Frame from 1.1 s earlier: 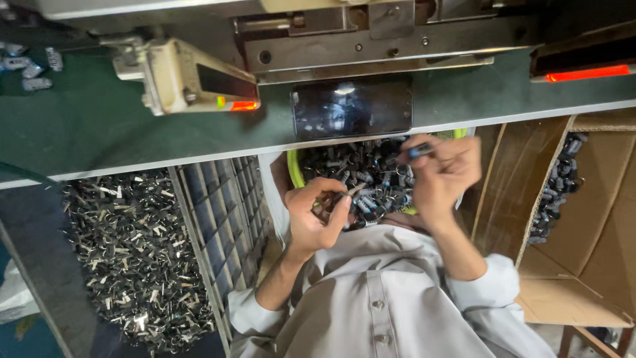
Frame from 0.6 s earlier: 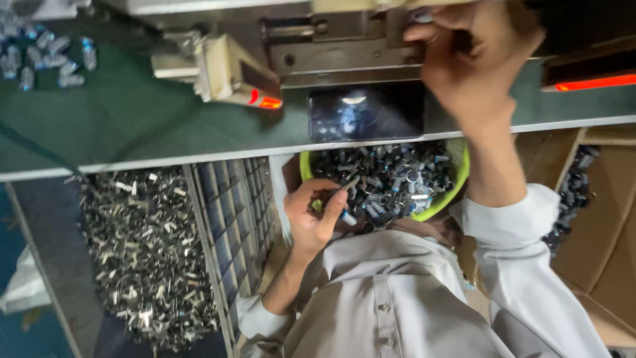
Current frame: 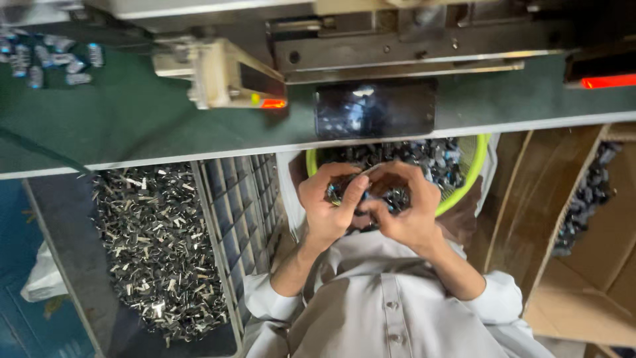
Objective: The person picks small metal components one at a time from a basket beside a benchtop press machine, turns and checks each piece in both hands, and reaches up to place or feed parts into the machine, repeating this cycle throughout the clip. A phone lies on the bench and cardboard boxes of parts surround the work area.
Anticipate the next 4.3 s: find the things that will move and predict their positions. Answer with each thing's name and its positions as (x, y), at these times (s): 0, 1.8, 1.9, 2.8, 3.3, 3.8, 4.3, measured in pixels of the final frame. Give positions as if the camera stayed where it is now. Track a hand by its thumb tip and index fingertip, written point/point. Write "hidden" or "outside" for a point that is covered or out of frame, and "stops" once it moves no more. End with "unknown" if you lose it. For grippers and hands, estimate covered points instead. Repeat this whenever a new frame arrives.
grey lock cylinder with blue end: hidden hidden hidden (402, 193) (394, 184) (479, 106) hidden
left hand: (361, 177)/(352, 170) (366, 197)/(370, 181) (374, 193)/(379, 175) (386, 193)/(387, 185) (379, 188)/(374, 178) (189, 204)/(193, 183) (360, 183)/(356, 171)

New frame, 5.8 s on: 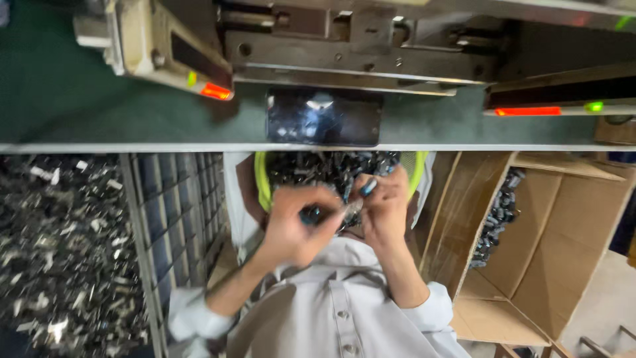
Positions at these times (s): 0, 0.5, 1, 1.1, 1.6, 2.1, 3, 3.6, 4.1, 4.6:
grey lock cylinder with blue end: (369, 187) (369, 132) (369, 34) (369, 34) hidden hidden hidden hidden hidden hidden
grey lock cylinder with blue end: hidden hidden hidden hidden (331, 185) (333, 186) (351, 115) (370, 37) (370, 37) hidden
left hand: (340, 216)/(341, 206) (291, 191)/(303, 198) (285, 194)/(294, 200) (288, 192)/(295, 196) (312, 197)/(316, 189) (278, 277)/(281, 269) (313, 181)/(320, 176) (312, 182)/(315, 176) (328, 196)/(323, 186) (287, 246)/(298, 236)
right hand: (368, 184)/(383, 182) (408, 66)/(409, 61) (341, 167)/(351, 154) (313, 191)/(313, 174) (335, 188)/(346, 173) (333, 184)/(344, 177) (398, 86)/(382, 55) (342, 159)/(347, 151) (346, 193)/(337, 188) (349, 186)/(366, 183)

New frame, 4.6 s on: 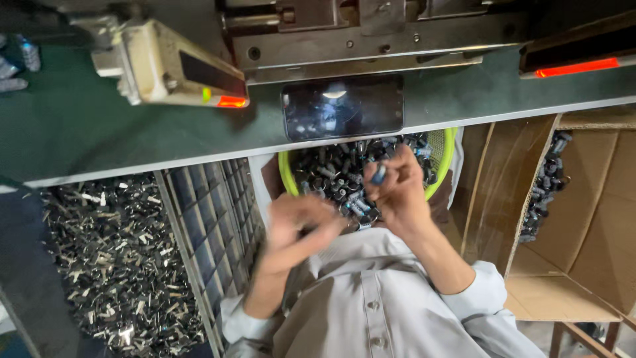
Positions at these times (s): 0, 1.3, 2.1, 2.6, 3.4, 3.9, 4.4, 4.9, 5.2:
grey lock cylinder with blue end: (379, 174) hidden (425, 91) (404, 146) (385, 191) (395, 121) (380, 10) stops
grey lock cylinder with blue end: hidden hidden hidden hidden hidden hidden hidden (324, 171) (352, 169)
left hand: (322, 240)/(331, 229) (380, 162)/(386, 158) (372, 186)/(369, 181) (337, 182)/(324, 189) (386, 201)/(387, 173) (331, 175)/(322, 157) (279, 161)/(289, 161) (322, 175)/(312, 163) (337, 177)/(332, 166)
right hand: (377, 172)/(394, 166) (342, 51)/(337, 13) (435, 104)/(467, 60) (411, 150)/(413, 135) (392, 182)/(390, 183) (385, 128)/(397, 127) (423, 15)/(394, 9) (342, 175)/(336, 164) (358, 167)/(368, 159)

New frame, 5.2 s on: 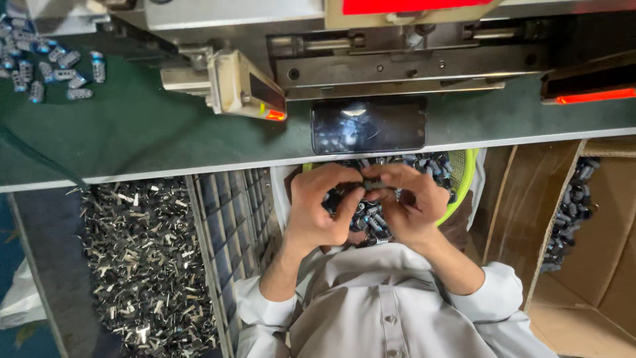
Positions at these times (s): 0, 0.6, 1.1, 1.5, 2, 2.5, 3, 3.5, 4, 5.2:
grey lock cylinder with blue end: (374, 185) (430, 139) (419, 87) (409, 38) (409, 38) hidden hidden hidden hidden hidden
grey lock cylinder with blue end: hidden hidden hidden hidden (373, 198) (432, 88) (394, 40) (394, 44) hidden hidden
grey lock cylinder with blue end: hidden hidden hidden hidden hidden hidden hidden hidden (366, 193) (363, 222)
black-headed keys on ring: hidden hidden hidden hidden hidden hidden hidden hidden (360, 204) (345, 242)
left hand: (360, 192)/(356, 180) (330, 211)/(323, 203) (318, 218)/(335, 220) (330, 216)/(342, 220) (364, 209)/(359, 199) (335, 206)/(333, 189) (348, 176)/(347, 180) (352, 193)/(345, 186) (356, 207)/(351, 196) (344, 251)/(352, 246)
right hand: (380, 184)/(391, 176) (425, 152)/(444, 120) (436, 46)/(430, 41) (364, 210)/(359, 182) (377, 198)/(397, 192) (449, 82)/(456, 76) (454, 48)/(428, 39) (390, 193)/(388, 175) (369, 203)/(364, 178) (374, 229)/(382, 211)

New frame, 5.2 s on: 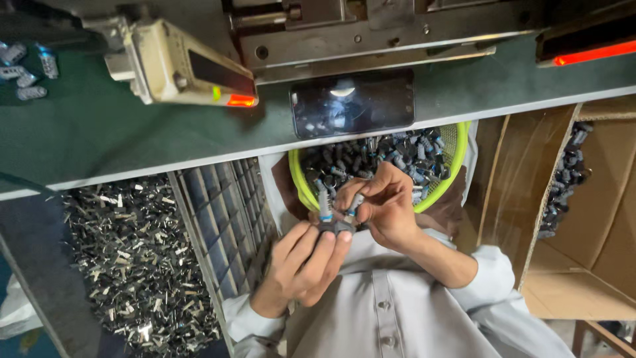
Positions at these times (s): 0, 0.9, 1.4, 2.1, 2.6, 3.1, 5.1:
grey lock cylinder with blue end: (355, 205) outside outside (410, 3) hidden hidden hidden
grey lock cylinder with blue end: (325, 205) (330, 203) (332, 202) (368, 185) (471, 54) hidden hidden
black-headed keys on ring: (336, 228) (305, 188) (312, 193) (330, 200) hidden hidden hidden
left hand: (336, 238)/(343, 232) (315, 185)/(311, 180) (329, 197)/(329, 184) (352, 200)/(347, 190) (204, 217)/(184, 214) (376, 163)/(359, 161) (337, 210)/(349, 209)
right hand: (365, 213)/(373, 193) outside (381, 158)/(382, 124) (366, 184)/(385, 171) (482, 47)/(496, 53) (428, 21)/(408, 15) (415, 14)/(397, 29)

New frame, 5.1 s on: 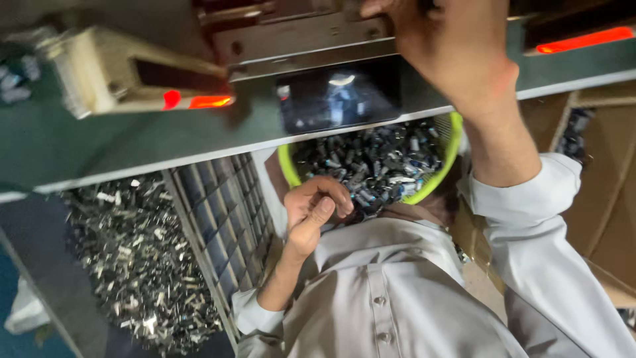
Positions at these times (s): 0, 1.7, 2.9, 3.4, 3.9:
grey lock cylinder with blue end: hidden hidden hidden (385, 177) (372, 179)
black-headed keys on ring: hidden hidden hidden (362, 183) (335, 239)
left hand: (328, 205)/(341, 203) (381, 159)/(391, 152) (233, 218)/(223, 210) (371, 185)/(370, 172) (352, 239)/(346, 229)
right hand: outside/(380, 16) (399, 8)/(376, 3) (412, 158)/(406, 151) (399, 168)/(401, 160) (374, 174)/(390, 161)

